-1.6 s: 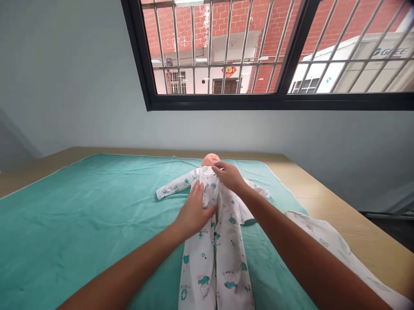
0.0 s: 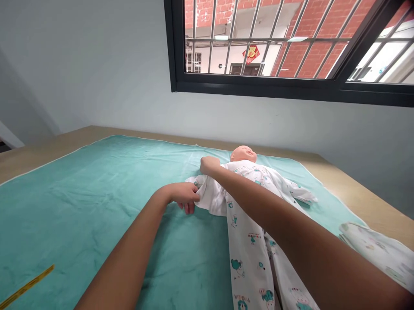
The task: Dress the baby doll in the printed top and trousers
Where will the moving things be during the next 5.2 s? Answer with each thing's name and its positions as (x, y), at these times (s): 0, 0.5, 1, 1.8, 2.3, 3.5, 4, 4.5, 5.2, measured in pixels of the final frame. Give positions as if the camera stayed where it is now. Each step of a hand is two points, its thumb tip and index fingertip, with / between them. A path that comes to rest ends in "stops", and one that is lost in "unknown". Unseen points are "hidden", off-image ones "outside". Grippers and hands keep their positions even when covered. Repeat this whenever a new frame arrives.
baby doll: (246, 167) (246, 167) (245, 164) (245, 160) (243, 160) hidden (251, 161) (255, 160) (259, 162)
white printed baby top: (212, 193) (219, 191) (219, 195) (217, 193) (218, 200) (222, 199) (224, 196) (226, 196) (230, 194)
left hand: (197, 203)/(196, 206) (208, 178)/(211, 174) (226, 172)/(223, 170) (209, 167)/(210, 167) (218, 174)/(214, 171) (215, 173)/(213, 173) (214, 172)/(212, 173) stops

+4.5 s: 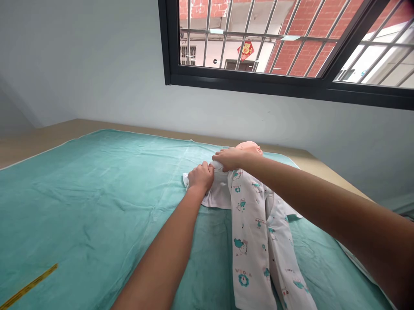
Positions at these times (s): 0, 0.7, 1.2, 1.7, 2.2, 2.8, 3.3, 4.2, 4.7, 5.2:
baby doll: (249, 155) (253, 157) (244, 155) (246, 160) (251, 161) (260, 165) (255, 163) (247, 161) (244, 160) (234, 157)
white printed baby top: (221, 189) (224, 188) (220, 190) (217, 192) (219, 194) (275, 193) (275, 190) (269, 186) (263, 185) (261, 187)
left hand: (209, 166)/(208, 170) (207, 166)/(207, 170) (209, 166)/(207, 170) (207, 170)/(204, 169) (217, 179)/(216, 176) (241, 170)/(238, 172) unknown
right hand: (224, 172)/(220, 167) (230, 160)/(229, 156) (210, 165)/(212, 161) (197, 166)/(199, 164) (206, 164)/(207, 164) (286, 171)/(280, 171) (299, 177)/(296, 177) (304, 176)/(297, 185) (296, 183)/(293, 180) (314, 188)/(312, 182)

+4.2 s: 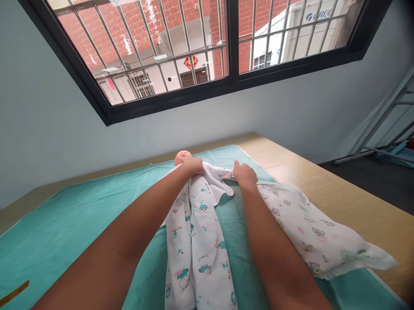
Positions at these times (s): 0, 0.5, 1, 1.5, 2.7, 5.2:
baby doll: (186, 167) (183, 168) (173, 169) (177, 171) (162, 172) (176, 176)
white printed baby top: (217, 179) (213, 181) (210, 184) (209, 187) (204, 187) (188, 193)
left hand: (200, 176)/(198, 168) (199, 176)/(198, 167) (191, 176)/(192, 171) (203, 178)/(203, 173) (194, 170)/(187, 166) (148, 196)/(145, 187)
right hand: (237, 161)/(239, 169) (237, 168)/(235, 166) (248, 166)/(247, 162) (213, 165)/(213, 168) (230, 165)/(228, 167) (222, 166)/(221, 168)

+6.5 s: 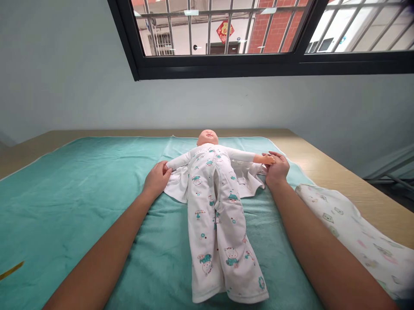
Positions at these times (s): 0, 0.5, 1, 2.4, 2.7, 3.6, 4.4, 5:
white printed baby trousers: (217, 220) (217, 220) (217, 219) (217, 221) (218, 227) (220, 235) stops
left hand: (170, 169)/(170, 165) (167, 165)/(170, 160) (211, 155)/(212, 149) (206, 192)/(199, 168) (205, 191)/(197, 184) (200, 214)/(194, 193) (202, 251)/(202, 194) (200, 233)/(199, 213)
right hand: (269, 157)/(270, 153) (274, 144)/(270, 140) (220, 155)/(218, 149) (226, 198)/(228, 167) (225, 196)/(233, 182) (229, 217)/(231, 197) (242, 255)/(237, 198) (235, 242)/(245, 231)

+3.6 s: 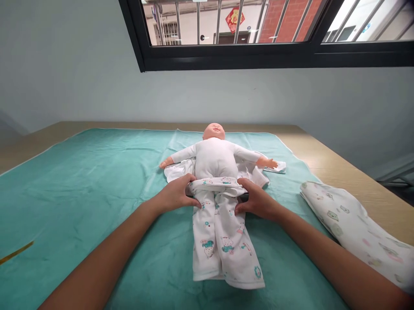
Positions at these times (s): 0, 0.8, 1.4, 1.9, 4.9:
white printed baby trousers: (221, 227) (223, 228) (220, 230) (218, 233) (241, 258)
left hand: (203, 205)/(198, 186) (204, 239)/(206, 187) (203, 222)/(202, 205) (211, 242)/(207, 196) unknown
right hand: (231, 209)/(234, 191) (243, 245)/(240, 192) (236, 233)/(247, 223) (235, 259)/(236, 209) unknown

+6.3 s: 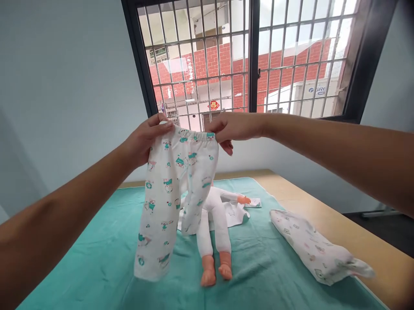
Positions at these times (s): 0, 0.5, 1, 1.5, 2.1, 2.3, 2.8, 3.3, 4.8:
white printed baby trousers: (176, 185) (208, 189) (198, 185) (198, 181) (201, 185) (204, 183) (197, 182) (200, 170) (211, 201)
left hand: (173, 123)/(164, 125) (181, 152)/(172, 151) (185, 155)/(177, 156) (192, 143)/(189, 144) (198, 156)/(195, 158) (200, 154)/(198, 153) (196, 149)/(189, 151) (193, 135)/(190, 133) (207, 218)/(215, 217)
right hand: (207, 144)/(211, 147) (209, 150)/(210, 149) (207, 153)/(211, 151) (200, 144)/(204, 139) (201, 150)/(204, 148) (203, 147)/(206, 146) (207, 147)/(209, 143) (192, 133)/(199, 129) (207, 148)/(205, 145)

